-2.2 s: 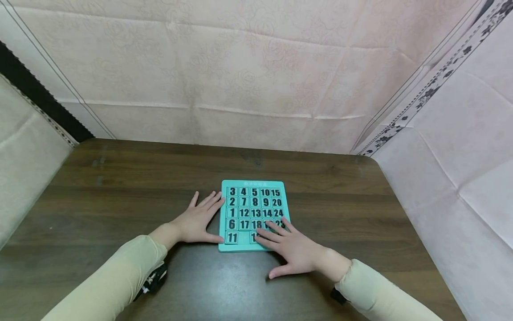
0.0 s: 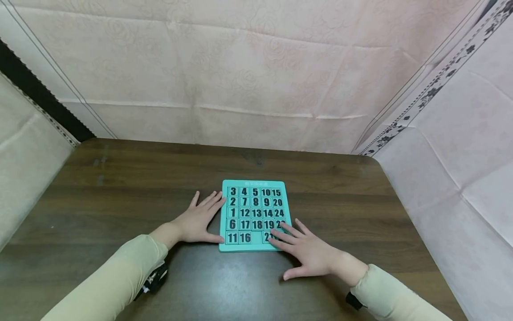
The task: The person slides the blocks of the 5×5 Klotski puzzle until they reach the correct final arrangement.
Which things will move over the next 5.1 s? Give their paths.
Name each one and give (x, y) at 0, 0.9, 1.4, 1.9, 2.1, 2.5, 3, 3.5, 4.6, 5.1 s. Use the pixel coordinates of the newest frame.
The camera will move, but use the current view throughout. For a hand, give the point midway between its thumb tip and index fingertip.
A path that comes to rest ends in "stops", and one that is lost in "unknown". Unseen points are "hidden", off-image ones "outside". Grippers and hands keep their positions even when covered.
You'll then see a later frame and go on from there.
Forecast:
teal number tile 21: (269, 237) (258, 237) stops
teal number tile 22: hidden hidden (283, 236) (280, 237) (278, 236) (272, 236) stops
teal number tile 23: (281, 225) (281, 225) (281, 225) (281, 225) (281, 225) (281, 225) (281, 225) (281, 225) (282, 236) (282, 237)
right hand: (273, 257) (264, 259) (283, 257) (282, 256) (281, 256) (275, 257) (275, 250) (281, 242) (282, 244) (278, 229)

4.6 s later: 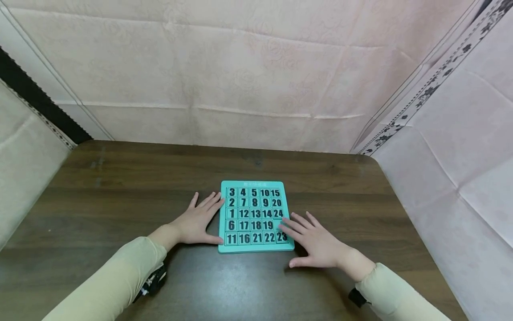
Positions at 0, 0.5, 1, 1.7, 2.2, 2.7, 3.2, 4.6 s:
teal number tile 24: (278, 213) (278, 213) (279, 218) (280, 225) stops
teal number tile 20: (277, 202) (277, 202) (277, 202) (277, 202) (277, 203) hidden hidden (278, 214)
right hand: (282, 244) (278, 229) (278, 235) (280, 240) (277, 219) unknown

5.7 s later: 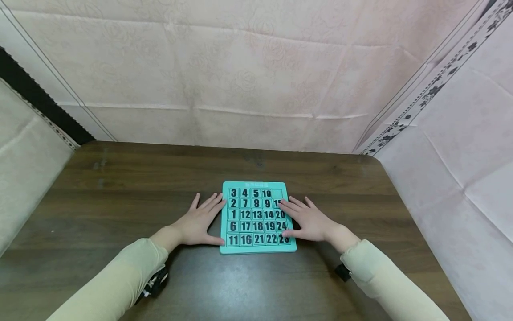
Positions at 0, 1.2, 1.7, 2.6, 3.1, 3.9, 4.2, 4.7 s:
teal number tile 10: (267, 193) (267, 194) hidden hidden (277, 194) stops

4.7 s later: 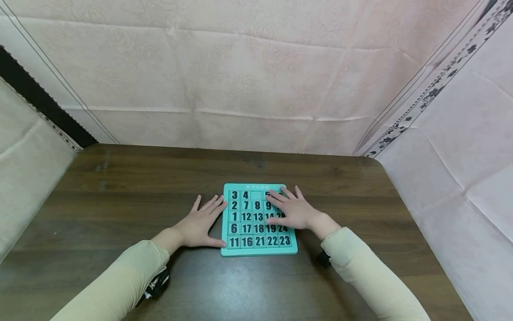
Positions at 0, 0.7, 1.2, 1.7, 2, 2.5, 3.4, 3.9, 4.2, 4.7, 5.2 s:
teal number tile 4: (245, 195) (245, 195) (250, 195) (254, 195) (257, 195) hidden hidden hidden hidden (257, 195) (257, 195)
teal number tile 3: (235, 195) (235, 195) (235, 195) (235, 195) (235, 195) (235, 195) hidden hidden hidden (246, 195) (246, 195)

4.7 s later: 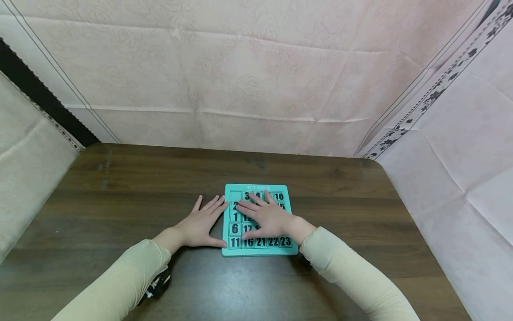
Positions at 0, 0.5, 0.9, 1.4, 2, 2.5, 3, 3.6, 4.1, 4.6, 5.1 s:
teal number tile 1: (236, 218) (236, 218) (236, 218) (236, 218) (236, 218) (236, 217) hidden hidden (236, 206) stops

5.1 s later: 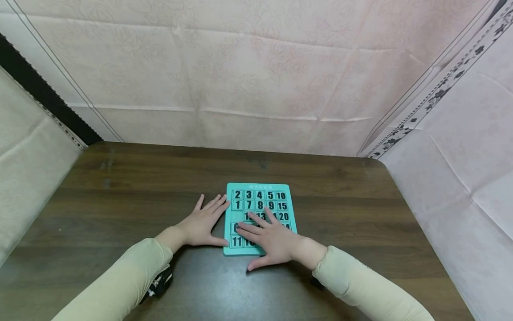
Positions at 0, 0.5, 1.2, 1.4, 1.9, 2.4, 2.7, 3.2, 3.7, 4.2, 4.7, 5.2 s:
teal number tile 11: (236, 242) (236, 242) (236, 242) (236, 242) (237, 241) (237, 236) (237, 233) (238, 228) stops

